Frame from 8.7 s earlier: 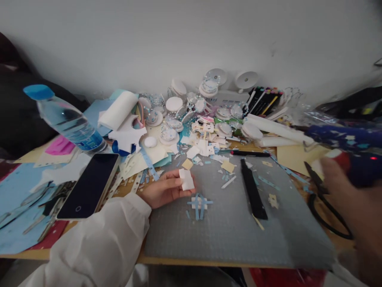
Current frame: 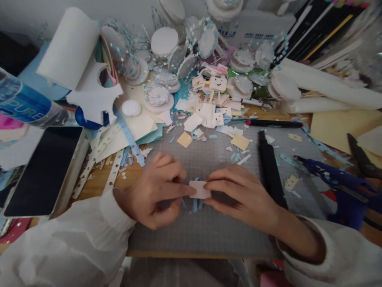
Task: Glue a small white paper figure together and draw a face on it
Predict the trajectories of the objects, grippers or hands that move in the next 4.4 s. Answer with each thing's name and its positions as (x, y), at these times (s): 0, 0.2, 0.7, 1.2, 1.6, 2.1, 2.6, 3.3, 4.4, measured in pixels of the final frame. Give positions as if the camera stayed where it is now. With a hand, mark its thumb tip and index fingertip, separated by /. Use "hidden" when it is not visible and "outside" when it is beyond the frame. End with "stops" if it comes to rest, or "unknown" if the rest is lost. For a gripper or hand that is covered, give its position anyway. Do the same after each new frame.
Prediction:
paper figure body with blue limbs: (197, 195) (197, 195) (197, 195) (199, 192) (207, 198) (209, 198) (208, 197) (204, 198) (204, 190)
small white paper rectangle: (200, 190) (199, 190) (200, 190) (202, 185) (208, 193) (209, 194) (208, 195) (203, 192) (206, 186)
left hand: (178, 195)/(199, 194) (179, 201)/(199, 197) (184, 207)/(196, 199) (192, 182)/(201, 166) (208, 207)/(210, 196) (209, 208)/(214, 195) (209, 208)/(211, 199) (196, 192)/(206, 185) (203, 195)/(202, 191)
right hand: (207, 198)/(206, 190) (208, 198)/(206, 191) (207, 198)/(207, 195) (210, 196)/(210, 190) (214, 209)/(217, 187) (215, 203)/(214, 199) (213, 203)/(215, 200) (207, 199)/(208, 188) (216, 186)/(215, 176)

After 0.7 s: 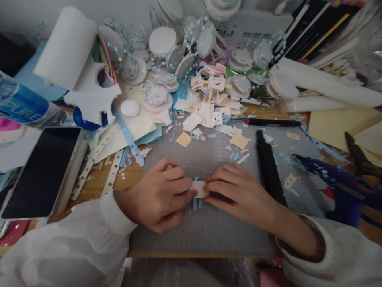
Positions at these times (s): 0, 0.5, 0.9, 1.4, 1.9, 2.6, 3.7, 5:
paper figure body with blue limbs: (198, 195) (199, 191) (207, 198) (209, 198) (208, 198) (204, 199) (205, 191) (196, 190)
small white paper rectangle: (200, 189) (202, 185) (208, 194) (210, 195) (209, 196) (204, 193) (206, 187) (196, 185)
left hand: (184, 207)/(196, 199) (192, 181)/(200, 165) (208, 206)/(210, 195) (208, 207)/(213, 195) (209, 207)/(211, 198) (196, 191)/(206, 184) (203, 195)/(202, 190) (194, 190)/(192, 176)
right hand: (206, 198)/(206, 195) (210, 195)/(209, 189) (214, 208)/(216, 186) (214, 202)/(214, 198) (213, 202)/(214, 199) (207, 198)/(207, 187) (215, 185)/(214, 175) (281, 187)/(296, 165)

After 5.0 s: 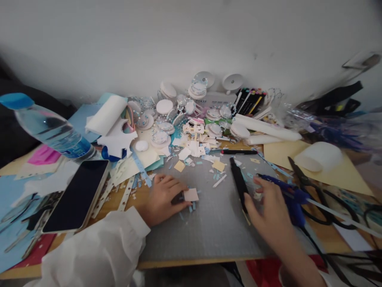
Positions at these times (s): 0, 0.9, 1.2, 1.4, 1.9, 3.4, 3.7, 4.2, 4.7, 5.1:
short white stick: (220, 181) (202, 175) (182, 184) (183, 185) (197, 183) (184, 160) (176, 157) (176, 160) (177, 163) (177, 166)
white marker pen with black band: hidden hidden hidden hidden (225, 138) (229, 184) (228, 197) (215, 220) (217, 215) (229, 186)
white marker cap: hidden hidden hidden hidden hidden (215, 203) (227, 222) (210, 198) (214, 193) (216, 205)
left hand: (191, 202)/(188, 191) (190, 200)/(187, 188) (181, 190)/(178, 192) (177, 187)/(176, 190) (164, 175)/(168, 168) (186, 160)/(185, 161) (172, 160)/(173, 161) (165, 145)/(167, 146) unknown
right hand: (247, 194)/(252, 178) (205, 177)/(204, 178) (186, 187)/(184, 190) (194, 185)/(185, 183) (230, 149)/(223, 148) (226, 168)/(227, 178) (221, 174)/(217, 195) (206, 208)/(196, 219) (209, 200)/(204, 217) (231, 169)/(218, 189)

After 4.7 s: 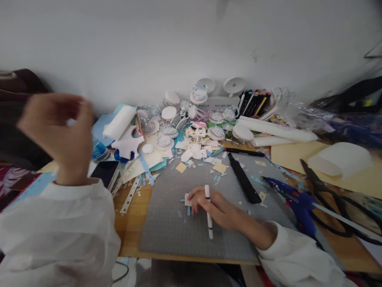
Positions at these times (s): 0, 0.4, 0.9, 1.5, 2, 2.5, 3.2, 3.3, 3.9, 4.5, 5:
white marker pen with black band: (209, 212) (224, 186) (225, 202) (257, 181) (223, 189) (217, 188) (215, 196) (214, 196) (217, 188) (222, 207) (222, 211)
white marker cap: (207, 191) (210, 203) (202, 204) (174, 213) hidden hidden hidden hidden hidden hidden hidden
right hand: (201, 197)/(198, 214) (226, 169)/(213, 188) (202, 200)/(204, 203) (237, 178)/(239, 186) (200, 181)/(207, 185) (194, 182)/(206, 191) (194, 190)/(203, 197) (194, 190)/(203, 197) (197, 182)/(206, 189) (200, 200)/(203, 200) (200, 202)/(204, 203)

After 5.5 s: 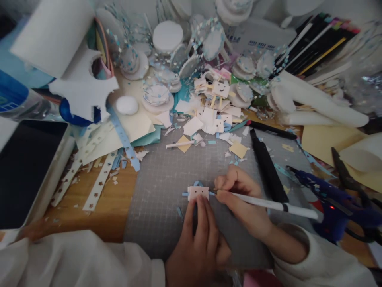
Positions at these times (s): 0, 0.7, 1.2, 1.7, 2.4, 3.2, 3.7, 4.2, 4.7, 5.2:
white marker pen with black band: (267, 204) (264, 202) (252, 221) (248, 226) (265, 229) (261, 233) (250, 223) (248, 221) (248, 221) (263, 218)
left hand: (223, 237)/(217, 233) (224, 255)/(218, 248) (224, 246)/(223, 251) (225, 246)/(222, 248) (223, 244)/(222, 249) (224, 245)/(226, 234) (224, 244)/(226, 238) (224, 244)/(225, 239) (223, 243)/(225, 238) (225, 246)/(220, 245)
right hand: (216, 189)/(231, 194) (218, 192)/(232, 196) (206, 204)/(218, 207) (206, 205)/(216, 210) (223, 202)/(229, 199) (214, 208)/(219, 210) (210, 207)/(212, 211) (210, 206)/(212, 213) (212, 206)/(213, 214) (218, 199)/(223, 205)

